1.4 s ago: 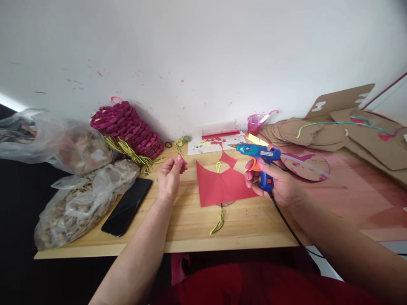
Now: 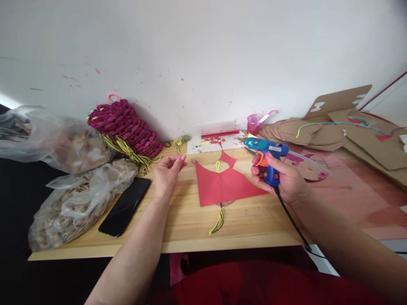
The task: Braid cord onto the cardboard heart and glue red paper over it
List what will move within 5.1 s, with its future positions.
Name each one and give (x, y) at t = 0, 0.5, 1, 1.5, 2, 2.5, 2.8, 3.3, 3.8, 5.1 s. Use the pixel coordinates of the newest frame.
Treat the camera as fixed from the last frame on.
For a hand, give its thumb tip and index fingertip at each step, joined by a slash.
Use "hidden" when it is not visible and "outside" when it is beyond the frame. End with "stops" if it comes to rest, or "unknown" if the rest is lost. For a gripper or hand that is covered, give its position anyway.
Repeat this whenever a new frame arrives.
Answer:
blue hot glue gun: (268, 151) (271, 151) (274, 150) (271, 151) (268, 153) (255, 161) (255, 161) (283, 187) (249, 196) (246, 176)
large red paper sheet: (221, 185) (221, 185) (221, 185) (221, 185) (221, 185) (221, 186) (224, 186) (232, 184) (238, 181) (237, 187)
left hand: (184, 156)/(182, 159) (181, 158)/(184, 159) (182, 159)/(183, 155) (193, 161)/(193, 163) (199, 166)/(199, 172) (200, 175)/(199, 169) (207, 184)/(213, 173) (222, 172)/(226, 172) (242, 174)/(246, 175) (249, 236)/(240, 197)
right hand: (265, 153)/(257, 161) (266, 153)/(258, 161) (270, 149)/(260, 160) (266, 151)/(258, 162) (262, 154)/(254, 165) (248, 162)/(246, 172) (246, 163)/(245, 171) (275, 199)/(269, 213) (244, 208)/(238, 215) (240, 184)/(251, 193)

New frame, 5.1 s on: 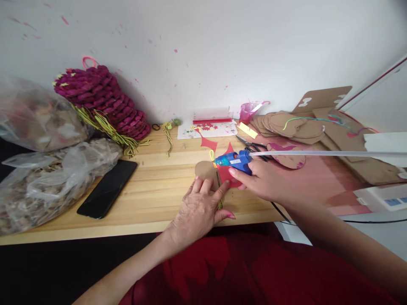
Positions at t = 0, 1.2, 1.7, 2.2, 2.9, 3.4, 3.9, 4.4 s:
blue hot glue gun: (236, 162) (232, 160) (231, 161) (233, 166) (238, 177) (239, 182) (260, 162) (262, 152)
left hand: (234, 216)/(228, 182) (238, 215)/(230, 181) (238, 218)/(230, 182) (236, 219)/(231, 184) (235, 227)/(230, 185) (235, 228)/(229, 190) (229, 228)/(230, 192) (191, 188)/(186, 192)
right hand: (230, 169)/(239, 178) (228, 166)/(239, 175) (227, 166)/(236, 173) (229, 173)/(236, 176) (234, 183)/(242, 190) (235, 188)/(249, 198) (249, 169)/(253, 182) (255, 152)/(246, 156)

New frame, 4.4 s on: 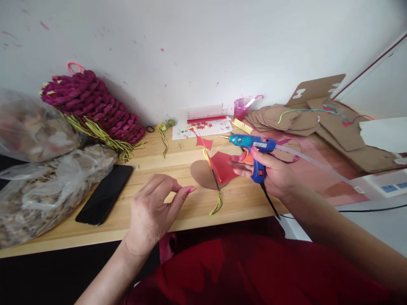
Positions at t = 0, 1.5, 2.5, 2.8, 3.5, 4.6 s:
blue hot glue gun: (256, 147) (241, 147) stops
large red paper sheet: (222, 166) (213, 171) stops
left hand: (186, 189)/(181, 193) (203, 183)/(213, 168) (216, 207)/(216, 175) (212, 211)/(215, 183) (218, 209)/(217, 177) (211, 196)/(212, 175)
right hand: (248, 148)/(240, 152) (236, 149)/(233, 151) stops

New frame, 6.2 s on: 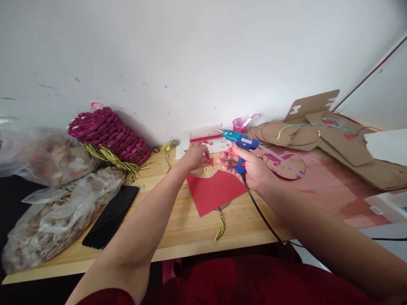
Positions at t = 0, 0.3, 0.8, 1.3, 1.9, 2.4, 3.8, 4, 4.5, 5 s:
blue hot glue gun: (242, 144) (243, 146) (237, 150) (236, 151) (238, 150) (241, 150) (260, 177) (261, 177) (247, 184) (260, 188)
small red paper piece: (209, 161) (212, 158) (219, 167) (219, 167) (217, 166) (218, 164) (236, 197) (235, 199) (224, 207) (209, 205)
yellow cord tassel: (221, 228) (221, 228) (221, 228) (221, 228) (221, 228) (221, 228) (226, 226) (236, 224) stops
tiny red paper scrap: hidden hidden hidden (207, 165) (197, 164) hidden (192, 161) stops
left hand: (207, 160)/(208, 158) (209, 156)/(209, 156) (211, 164)/(212, 165) (206, 164)/(209, 167) (202, 166)/(202, 169) (195, 156)/(197, 158) (204, 228)/(209, 224) (197, 222)/(207, 210) (212, 222)/(223, 214) (197, 211)/(201, 205)
right hand: (232, 143)/(231, 152) (228, 150)/(229, 152) (221, 161)/(229, 164) (221, 163)/(226, 164) (221, 163)/(228, 163) (223, 160)/(228, 156) (243, 189)/(247, 184) (242, 189)/(245, 185) (230, 197)/(234, 198) (247, 199)/(251, 210)

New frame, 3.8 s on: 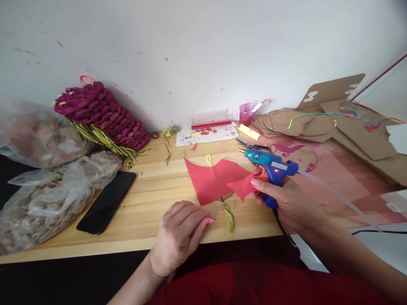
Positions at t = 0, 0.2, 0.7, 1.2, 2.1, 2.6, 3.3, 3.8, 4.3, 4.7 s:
blue hot glue gun: (271, 166) (271, 166) (255, 174) (271, 178) (254, 198) (251, 198) (254, 196) (265, 192) (268, 190) (271, 189)
small red paper piece: (243, 187) (241, 189) (230, 196) (212, 194) stops
yellow cord tassel: (229, 217) (240, 215) stops
left hand: (205, 218)/(211, 214) (198, 211)/(209, 200) (214, 212)/(227, 205) (199, 200)/(203, 195) (199, 197)/(201, 191) (200, 197)/(202, 192) stops
right hand: (251, 178)/(254, 174) (250, 179)/(252, 175) (235, 187)/(239, 188) (255, 190)/(257, 202) (246, 208)/(270, 226) (244, 207)/(270, 225) (248, 205)/(272, 222) (258, 200)/(280, 216) (262, 197)/(284, 213) (266, 197)/(286, 212)

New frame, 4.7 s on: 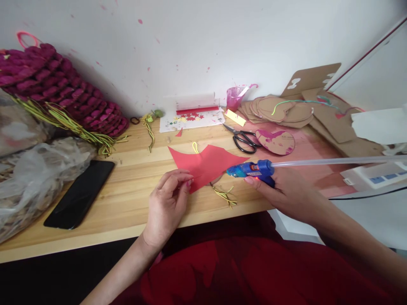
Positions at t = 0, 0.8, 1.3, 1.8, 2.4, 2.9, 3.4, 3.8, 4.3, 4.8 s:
blue hot glue gun: (254, 170) (257, 158) (240, 158) (241, 159) (234, 158) (232, 157) (232, 157) (252, 154) (252, 158) (245, 160)
small red paper piece: (199, 180) (207, 178) (207, 177) (211, 179) (214, 179) (212, 179) (213, 177) stops
left hand: (187, 183)/(191, 179) (191, 188)/(198, 182) (191, 187)/(198, 181) (194, 195)/(202, 187) (196, 196)/(207, 186) (189, 193)/(201, 184) (198, 201)/(210, 187) (197, 201)/(210, 185) (197, 201)/(212, 186) (197, 199)/(215, 183)
right hand: (249, 178)/(266, 190) (248, 161)/(252, 179) (226, 173)/(233, 179) (228, 172)/(232, 178) (226, 176)/(232, 179) (226, 175)/(231, 177) (225, 172)/(231, 175) (233, 164)/(234, 167) (236, 167)/(234, 173) (230, 171)/(230, 177)

